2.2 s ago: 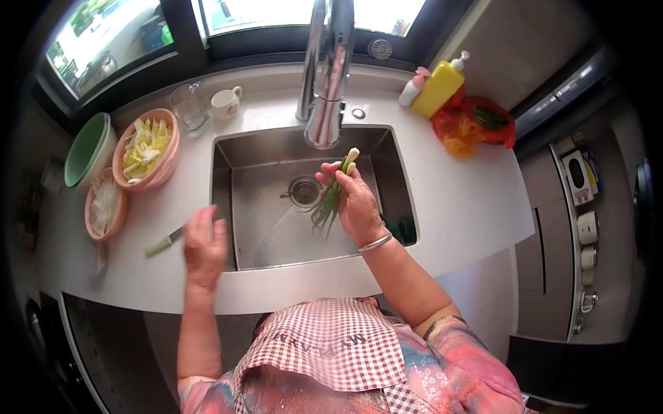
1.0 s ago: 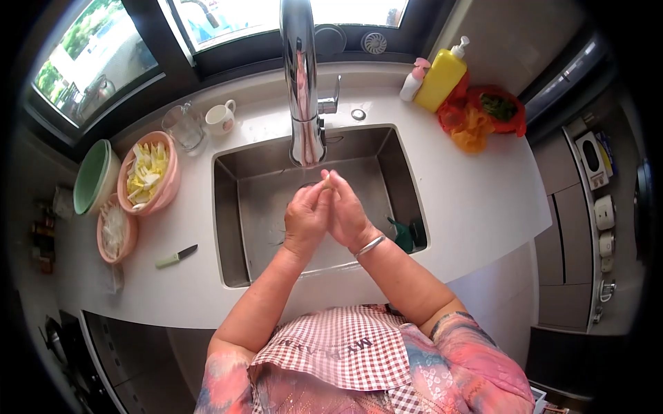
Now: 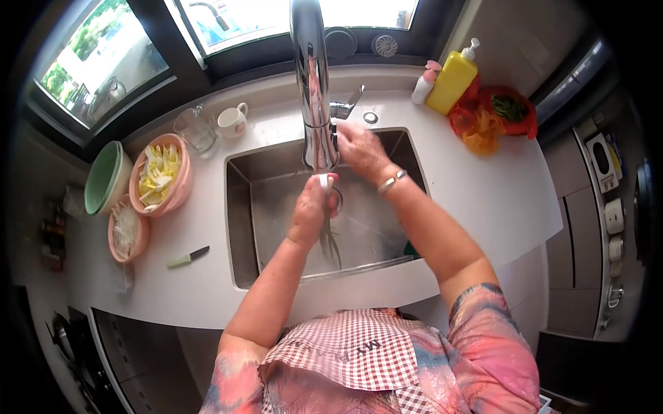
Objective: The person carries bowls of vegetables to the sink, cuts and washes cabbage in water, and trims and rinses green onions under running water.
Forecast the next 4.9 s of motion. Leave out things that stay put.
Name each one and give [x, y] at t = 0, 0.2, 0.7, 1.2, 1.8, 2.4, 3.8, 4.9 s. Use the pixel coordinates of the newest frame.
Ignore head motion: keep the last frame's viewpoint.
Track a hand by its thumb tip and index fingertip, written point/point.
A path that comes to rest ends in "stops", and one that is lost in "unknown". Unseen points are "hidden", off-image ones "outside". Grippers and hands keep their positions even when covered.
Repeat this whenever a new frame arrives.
bunch of green onions: [328, 226] [333, 226] [318, 198] [313, 196] [339, 212] [332, 193] [241, 209] [171, 172]
chrome faucet lever handle: [352, 100] [352, 100] [352, 100] [352, 100] hidden hidden [337, 104] [346, 100]
left hand: [322, 178]/[336, 180] [317, 176]/[334, 182] [297, 153]/[305, 158] [268, 137]/[281, 143] [341, 169]/[336, 172] [311, 220]/[310, 217] [212, 191]/[219, 182] [182, 266]/[183, 259]
right hand: [332, 137]/[332, 128] [321, 166]/[312, 170] [322, 212]/[326, 218] [344, 230]/[345, 221] [331, 197]/[326, 185] [349, 159]/[344, 160] [332, 91]/[339, 87] [395, 244]/[396, 233]

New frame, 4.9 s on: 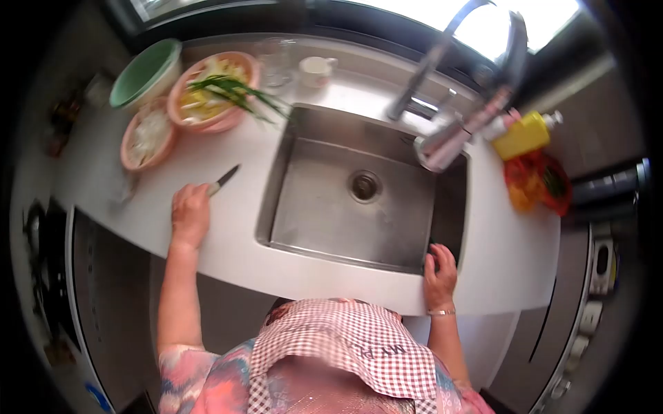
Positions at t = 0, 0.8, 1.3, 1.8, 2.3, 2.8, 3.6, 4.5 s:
small knife with pale green handle: [217, 186] [360, 222] [342, 221] [335, 194] [374, 53] hidden hidden hidden
left hand: [203, 198]/[206, 190] [348, 239]/[353, 227] [339, 243]/[341, 228] [338, 215]/[338, 203] [365, 51]/[363, 50] [383, 52]/[387, 47] [256, 249]/[235, 219] [431, 298]/[435, 280]
right hand: [430, 257]/[435, 247] [434, 260]/[441, 252] [454, 229]/[469, 214] [422, 259]/[440, 231] [422, 257]/[429, 248] [431, 258]/[436, 253] [473, 283]/[492, 274] [461, 315]/[468, 296]

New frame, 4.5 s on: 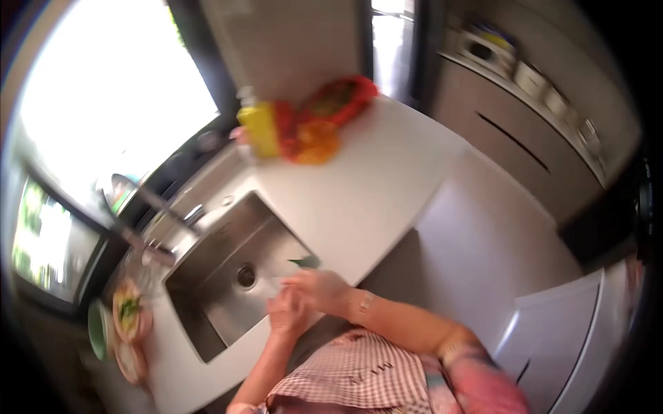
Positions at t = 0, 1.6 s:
left hand: [306, 300]/[296, 288] [262, 282]/[244, 265]
right hand: [300, 299]/[287, 283] [423, 389]/[429, 375]

